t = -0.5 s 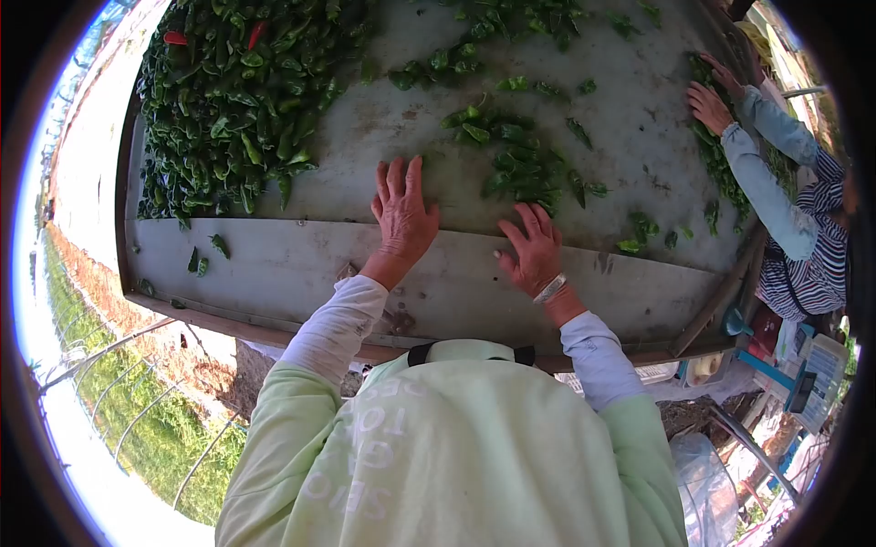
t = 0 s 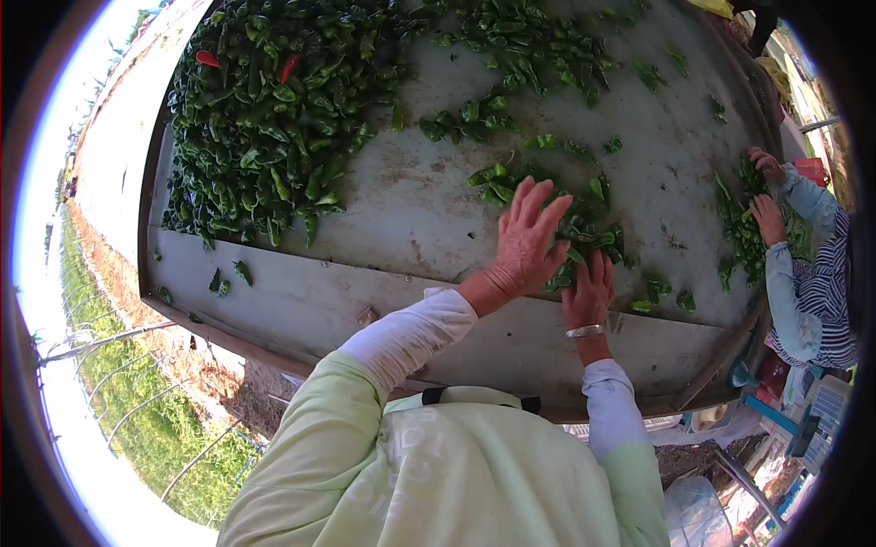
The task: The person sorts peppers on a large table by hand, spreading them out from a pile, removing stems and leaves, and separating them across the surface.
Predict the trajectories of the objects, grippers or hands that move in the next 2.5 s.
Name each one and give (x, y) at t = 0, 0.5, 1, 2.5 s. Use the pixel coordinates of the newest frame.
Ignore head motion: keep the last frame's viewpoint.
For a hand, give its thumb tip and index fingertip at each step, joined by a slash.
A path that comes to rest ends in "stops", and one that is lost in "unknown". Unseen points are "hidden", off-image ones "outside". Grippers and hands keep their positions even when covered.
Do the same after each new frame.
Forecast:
small bunch of green peppers: (568, 219) (590, 218) (578, 230) (578, 230)
handful of green peppers: (292, 90) (292, 90) (290, 62) (362, 127)
left hand: (557, 247)/(565, 196) (585, 199)/(581, 151) (315, 68)/(294, 45) (382, 135)/(360, 114)
right hand: (569, 283)/(577, 256) (570, 284)/(579, 254) (569, 287)/(579, 259) (529, 151)/(533, 142)

